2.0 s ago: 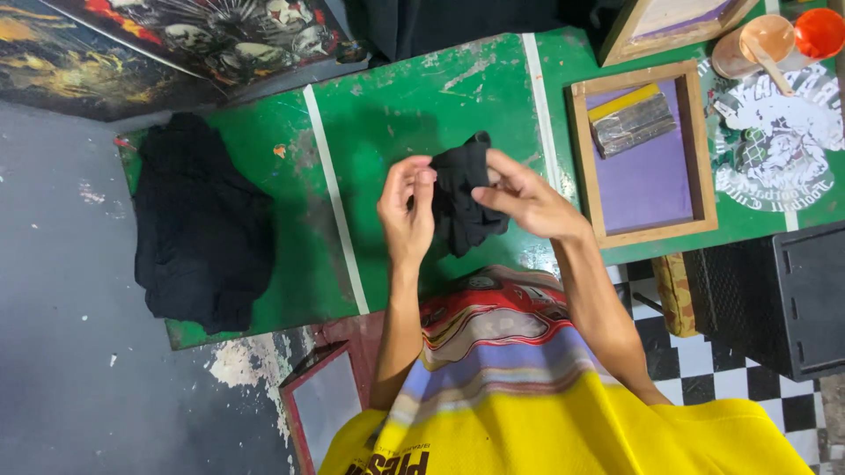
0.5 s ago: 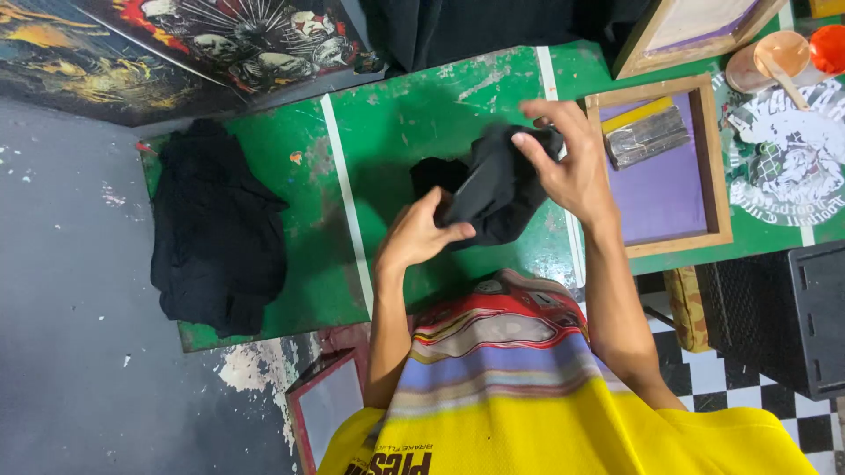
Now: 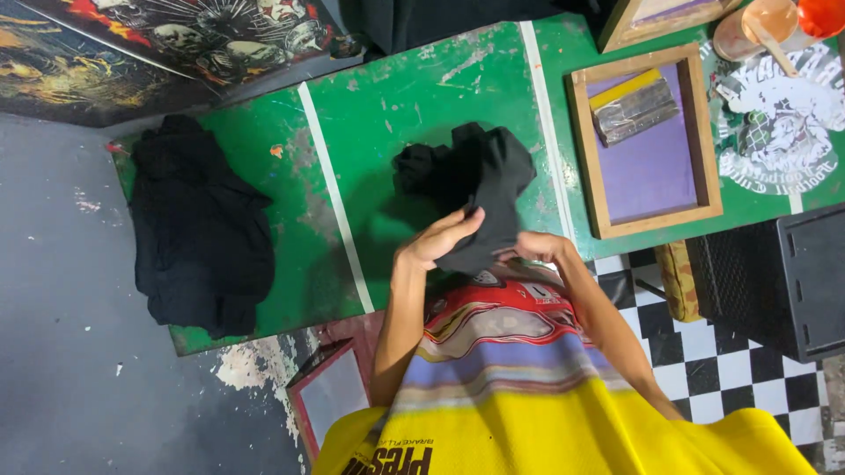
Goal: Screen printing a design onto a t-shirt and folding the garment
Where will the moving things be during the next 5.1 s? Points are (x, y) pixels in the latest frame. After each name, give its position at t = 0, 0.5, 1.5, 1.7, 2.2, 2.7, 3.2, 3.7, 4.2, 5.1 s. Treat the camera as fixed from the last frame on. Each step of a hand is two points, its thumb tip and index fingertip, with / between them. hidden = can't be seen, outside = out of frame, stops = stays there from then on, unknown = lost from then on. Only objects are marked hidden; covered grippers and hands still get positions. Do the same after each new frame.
black t-shirt: (478, 195) (475, 145) (479, 151) (475, 150) (473, 149) (467, 159) (475, 143) (481, 136) (481, 136) (474, 149)
left hand: (478, 213)/(489, 205) (401, 213)/(438, 193) (459, 241)/(455, 202) (457, 236)/(448, 195) (439, 230)/(438, 202) (416, 228)/(400, 206) (451, 229)/(418, 191) (445, 221)/(420, 200) (428, 233)/(439, 227) (414, 166)/(409, 177)
right hand: (506, 242)/(497, 242) (572, 73)/(501, 77) (522, 209)/(476, 213) (454, 226)/(459, 216) (434, 228)/(459, 213) (428, 230)/(452, 208) (461, 218)/(465, 205) (496, 187)/(511, 184) (528, 174)/(530, 169) (465, 179)/(475, 196)

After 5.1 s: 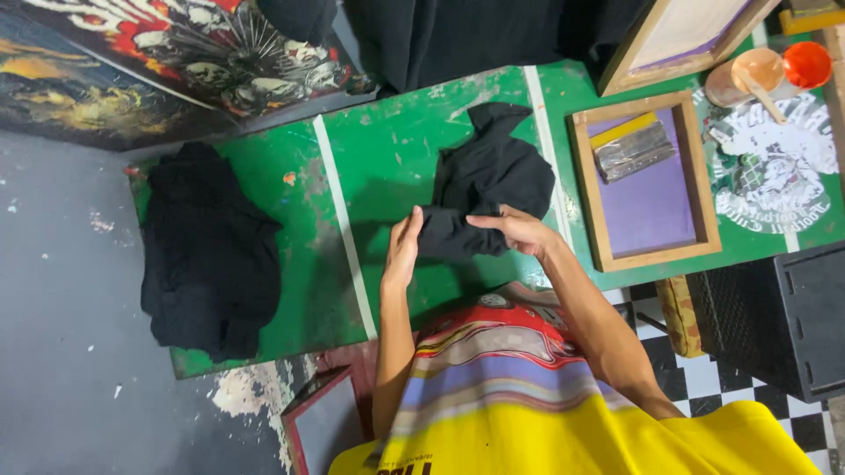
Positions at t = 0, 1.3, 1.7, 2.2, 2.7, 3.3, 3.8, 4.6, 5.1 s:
black t-shirt: (486, 182) (493, 175) (492, 175) (495, 171) (501, 170) (499, 175) (491, 179) (509, 191) (526, 195)
left hand: (429, 196)/(423, 206) (451, 221)/(443, 209) (439, 224)/(427, 197) (442, 232)/(422, 207) (466, 224)/(466, 206) (457, 210)/(462, 211) (458, 221)/(454, 214) (523, 265)/(522, 262) (530, 277)/(520, 236)
right hand: (477, 210)/(486, 226) (461, 214)/(468, 206) (468, 218)/(475, 207) (481, 222)/(484, 215) (473, 222)/(470, 213) (471, 227)/(471, 215) (488, 200)/(489, 185) (521, 241)/(526, 221) (537, 248)/(525, 232)

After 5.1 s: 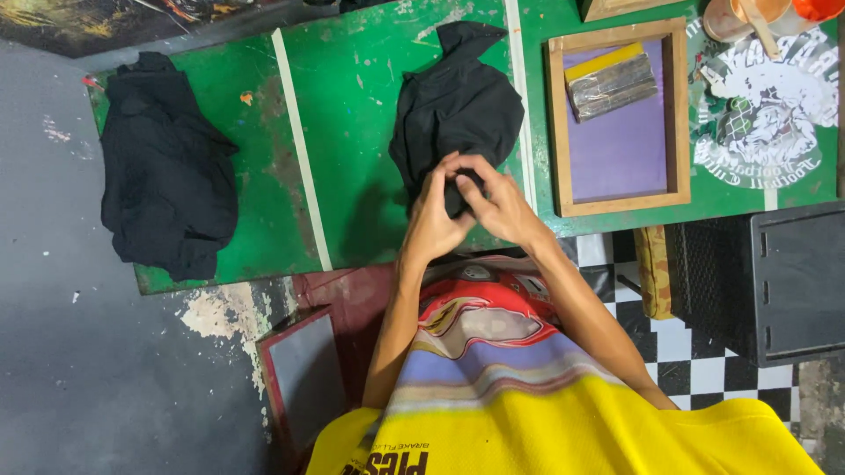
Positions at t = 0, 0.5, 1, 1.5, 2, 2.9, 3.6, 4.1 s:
black t-shirt: (457, 119) (447, 129) (396, 135) (400, 136) (421, 159) (380, 159) (361, 140) (385, 144)
left hand: (462, 210)/(453, 166) (398, 182)/(406, 168) (288, 141)/(294, 119) (436, 192)/(427, 160) (377, 136)/(383, 127) (375, 139)/(371, 129) (282, 75)/(289, 79) (397, 117)/(393, 100)
right hand: (463, 176)/(450, 157) (434, 194)/(429, 175) (442, 195)/(453, 137) (438, 158)/(448, 164) (438, 100)/(458, 60) (415, 142)/(415, 141) (436, 144)/(452, 145) (444, 119)/(446, 109)

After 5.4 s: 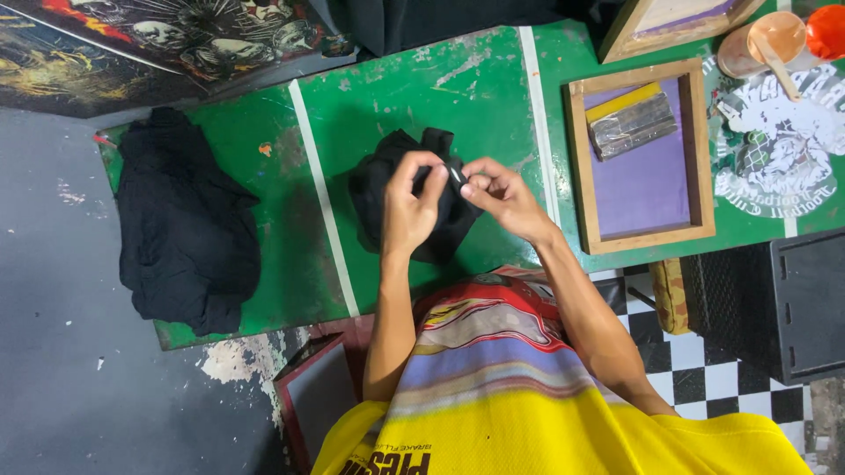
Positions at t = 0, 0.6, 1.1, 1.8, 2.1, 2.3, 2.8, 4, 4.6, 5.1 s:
black t-shirt: (422, 195) (418, 201) (430, 202) (428, 199) (428, 190) (429, 194) (409, 185) (417, 206) (414, 224) (419, 229)
left hand: (438, 167)/(440, 159) (362, 154)/(362, 144) (411, 203)/(410, 174) (400, 205)/(400, 207) (434, 220)/(434, 203) (417, 210)/(410, 189) (431, 233)/(430, 210) (418, 257)/(411, 266) (391, 279)/(384, 294) (403, 292)/(399, 301)
right hand: (464, 193)/(461, 178) (460, 206)/(461, 222) (465, 215)/(476, 233) (463, 221)/(478, 236) (450, 217)/(460, 231) (455, 222)/(467, 234) (443, 224)/(452, 234) (494, 198)/(492, 192) (468, 254)/(464, 218) (475, 262)/(480, 230)

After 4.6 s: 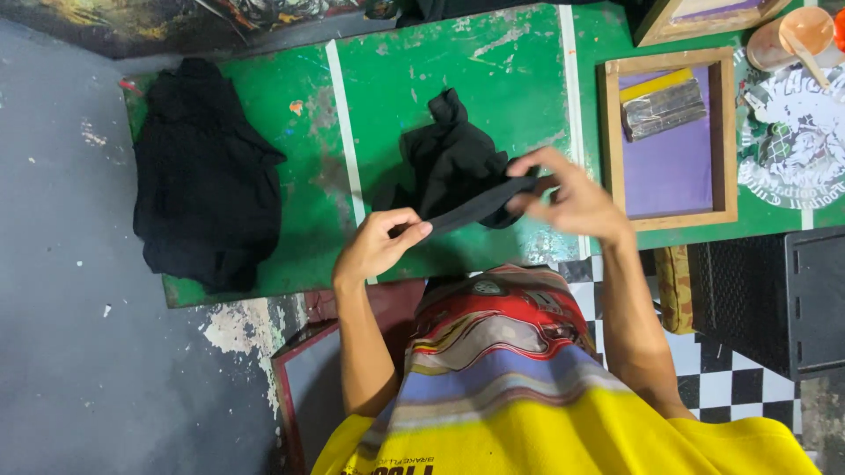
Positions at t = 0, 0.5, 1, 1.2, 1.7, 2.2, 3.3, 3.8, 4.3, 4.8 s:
black t-shirt: (459, 169) (465, 173) (471, 188) (478, 187) (502, 211) (510, 209) (522, 208) (516, 190) (493, 170) (500, 165)
left hand: (431, 223)/(422, 239) (443, 236)/(437, 247) (477, 252)/(469, 259) (493, 255)/(480, 266) (545, 275)/(529, 283) (562, 278)/(546, 287) (517, 226)/(518, 238) (474, 200)/(465, 217) (474, 192)/(471, 203) (503, 205)/(498, 215)
right hand: (511, 202)/(510, 166) (517, 211)/(525, 177) (514, 254)/(514, 216) (502, 264)/(503, 252) (579, 267)/(571, 223) (564, 290)/(564, 275) (607, 192)/(610, 185) (605, 176)/(612, 176) (559, 168)/(562, 167) (542, 187)/(551, 191)

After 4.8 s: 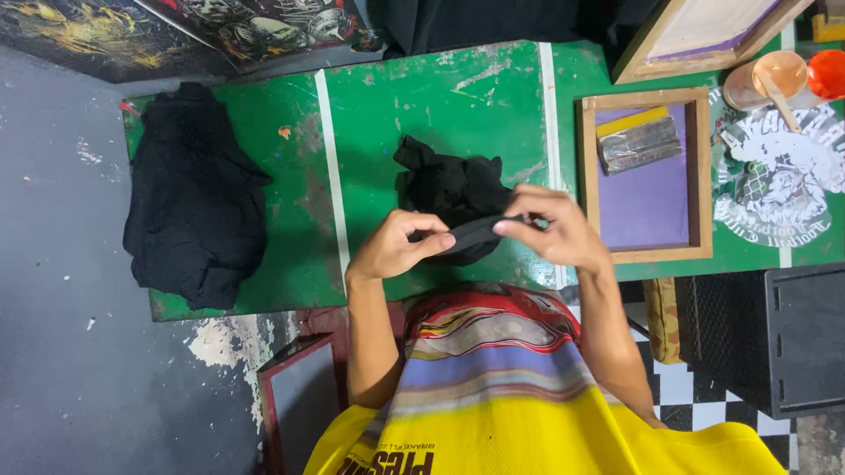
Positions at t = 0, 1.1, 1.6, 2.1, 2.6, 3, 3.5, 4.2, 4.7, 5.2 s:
black t-shirt: (453, 205) (456, 216) (463, 218) (484, 206) (463, 188) (460, 195) (473, 192) (471, 285) (469, 313) (542, 295)
left hand: (455, 243)/(452, 252) (454, 244)/(443, 257) (434, 226)/(423, 243) (413, 246)/(389, 243) (433, 227)/(417, 232) (399, 169)/(403, 167) (402, 218)/(379, 209) (439, 269)/(438, 252) (435, 303)/(440, 281) (448, 354)/(450, 305)
right hand: (492, 227)/(502, 231) (517, 222)/(521, 231) (577, 202)/(580, 212) (729, 181)/(727, 186) (450, 221)/(457, 200) (573, 143)/(580, 130) (459, 228)/(494, 205) (472, 290)/(469, 265) (503, 308)/(492, 303) (596, 277)/(592, 276)

